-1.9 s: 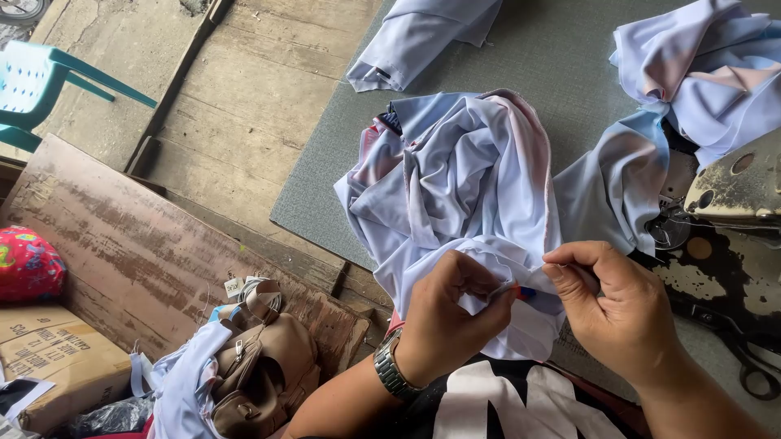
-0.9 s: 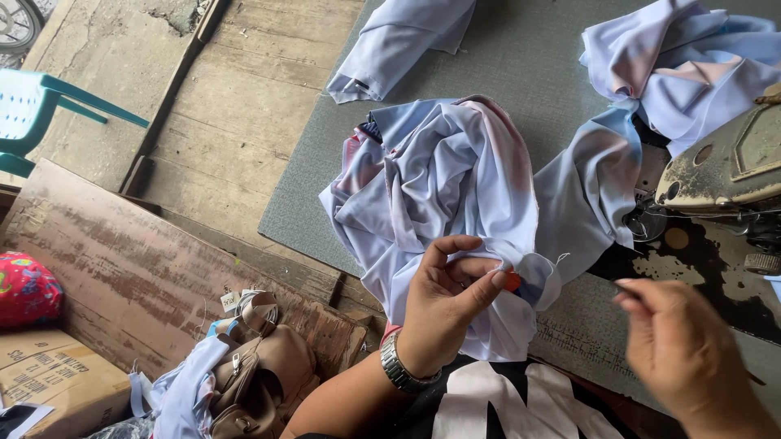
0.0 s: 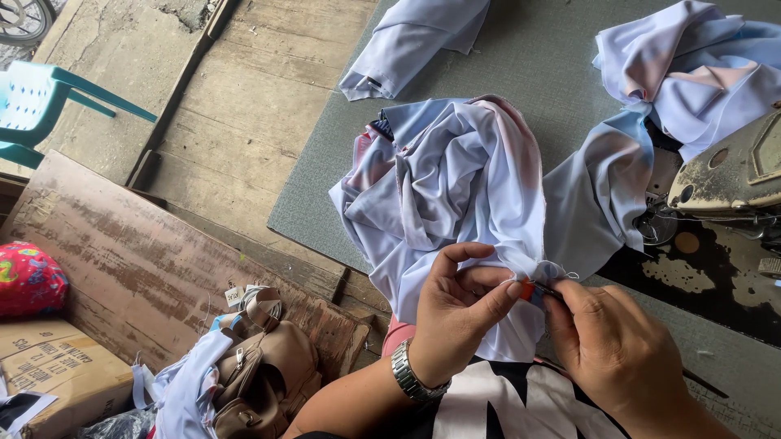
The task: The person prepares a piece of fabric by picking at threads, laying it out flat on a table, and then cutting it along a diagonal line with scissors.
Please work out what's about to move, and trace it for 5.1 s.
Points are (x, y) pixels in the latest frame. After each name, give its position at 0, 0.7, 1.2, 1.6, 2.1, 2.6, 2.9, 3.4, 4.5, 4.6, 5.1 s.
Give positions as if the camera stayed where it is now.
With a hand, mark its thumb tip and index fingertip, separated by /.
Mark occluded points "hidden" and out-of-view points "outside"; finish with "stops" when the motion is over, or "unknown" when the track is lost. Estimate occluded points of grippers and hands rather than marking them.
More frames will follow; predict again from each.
large black scissors: (628, 339) (628, 338) (626, 336) (692, 310) (706, 323) stops
left hand: (514, 290)/(490, 255) (514, 291)/(490, 254) (519, 294)/(493, 257) (510, 288)/(484, 252) (504, 296)/(474, 257) (501, 296)/(490, 254) (518, 290)/(531, 278) (504, 285)/(509, 242) (520, 306)/(517, 251) (520, 306)/(517, 255) (506, 317)/(522, 318)
right hand: (549, 298)/(562, 285) (550, 294)/(565, 283) (545, 294)/(559, 279) (626, 272)/(628, 253) (547, 281)/(549, 274) (515, 331)/(550, 284) (564, 305)/(544, 288) (588, 292)/(565, 273) (557, 305)/(553, 297) (550, 310)/(553, 268) (553, 320)/(555, 320)

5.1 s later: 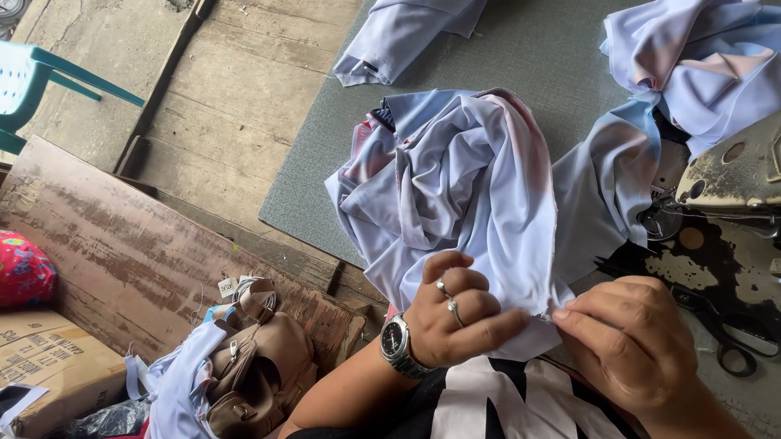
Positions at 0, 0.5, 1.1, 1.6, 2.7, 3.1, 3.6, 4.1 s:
left hand: (508, 311)/(525, 312) (539, 328)/(518, 338) (536, 332)/(532, 339) (501, 296)/(505, 293) (518, 306)/(518, 293) (509, 306)/(514, 297) (518, 311)/(515, 302) (534, 296)/(545, 295)
right hand: (557, 314)/(559, 314) (552, 322)/(542, 292) (555, 371)/(541, 302) (558, 320)/(555, 320) (560, 297)/(545, 302) (543, 312)/(549, 304) (547, 308)/(548, 294) (601, 299)/(623, 264)

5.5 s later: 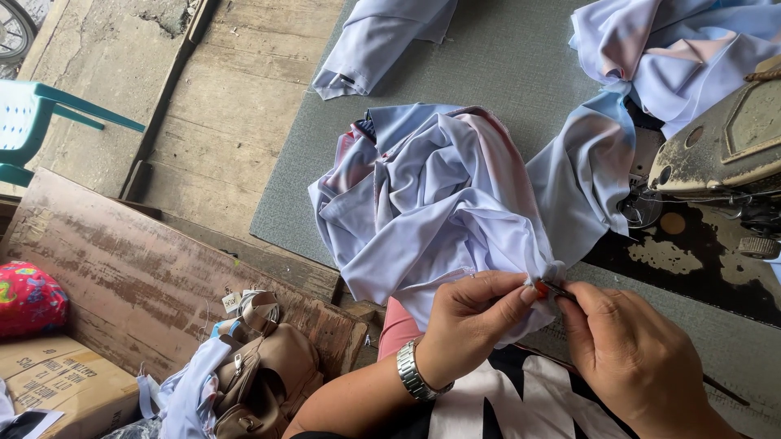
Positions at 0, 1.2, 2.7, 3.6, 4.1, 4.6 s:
large black scissors: (641, 341) (663, 343) (726, 322) stops
left hand: (528, 296)/(538, 283) (536, 304)/(505, 311) (524, 308)/(516, 294) (509, 304)/(498, 260) (480, 253)/(494, 235) (449, 252)/(456, 247)
right hand: (562, 300)/(573, 286) (539, 337)/(537, 324) (552, 335)/(567, 290) (568, 251)/(572, 239) (569, 311)/(566, 292) (576, 281)/(564, 274)

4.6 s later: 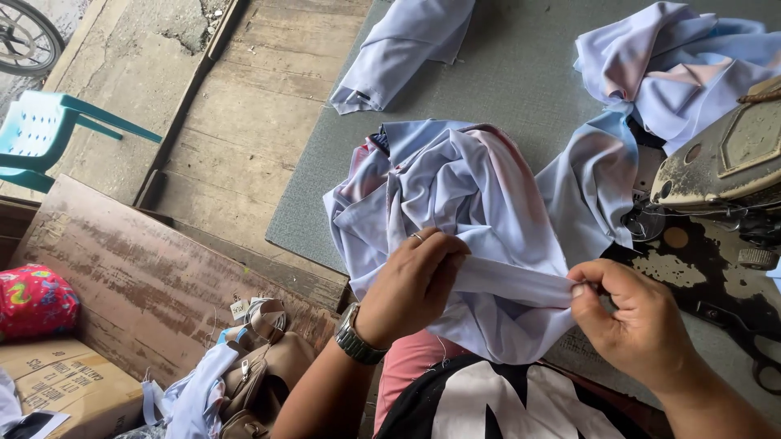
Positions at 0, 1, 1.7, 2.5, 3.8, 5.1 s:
pale lavender garment with pink and blue patches: (451, 222) (443, 231) (439, 231) (441, 234) (437, 221) (439, 220)
left hand: (457, 259)/(464, 255) (519, 287)/(529, 263) (524, 296)/(535, 275) (521, 302)/(528, 288) (541, 285)/(547, 241) (557, 301)/(545, 286)
right hand: (580, 291)/(568, 285) (569, 297)/(589, 281) (568, 303)/(578, 257) (558, 299)/(560, 300) (623, 269)/(634, 268) (597, 278)/(605, 286)

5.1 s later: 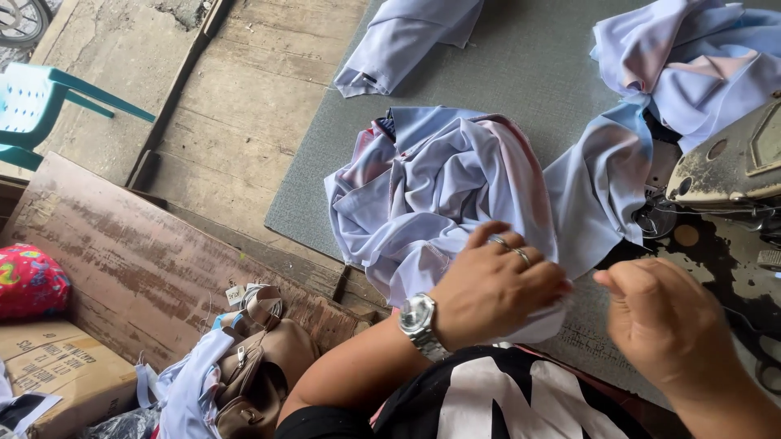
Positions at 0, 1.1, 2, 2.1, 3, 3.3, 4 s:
pale lavender garment with pink and blue patches: (445, 210) (447, 218) (450, 213) (450, 218) (401, 224) (461, 194) (461, 240)
left hand: (566, 296)/(553, 280) (492, 273)/(477, 235) (406, 217)/(404, 216) (388, 212)/(389, 209) (458, 311)/(488, 289) (427, 305)/(443, 289) (315, 258)/(320, 247)
right hand: (606, 274)/(615, 282) (614, 271)/(647, 306) unknown

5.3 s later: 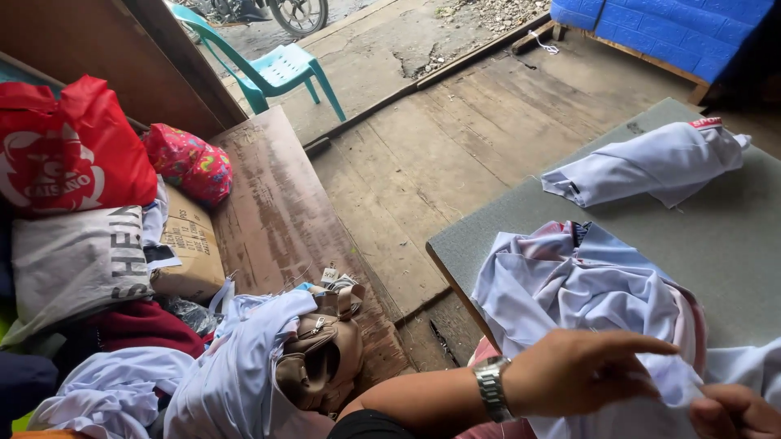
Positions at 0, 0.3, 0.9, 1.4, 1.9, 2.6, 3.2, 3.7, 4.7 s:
pale lavender garment with pink and blue patches: (598, 311) (605, 327) (604, 318) (604, 319) (606, 314) (612, 323) (606, 321) (602, 314) (605, 323)
left hand: (645, 393)/(668, 352) (596, 335)/(617, 330) (628, 384)/(611, 357) (630, 390)/(615, 373) (637, 402)/(624, 377) (657, 411)/(646, 392) (645, 382)/(657, 377) (640, 377)/(651, 374) (645, 389)/(674, 396)
right hand: (696, 401)/(697, 418) (719, 387)/(716, 391) (649, 393)/(670, 385) (682, 391)/(676, 386) (668, 403)/(670, 394) (622, 418)/(643, 403) (641, 412)/(658, 387) (632, 398)/(627, 407) (652, 410)/(655, 378)

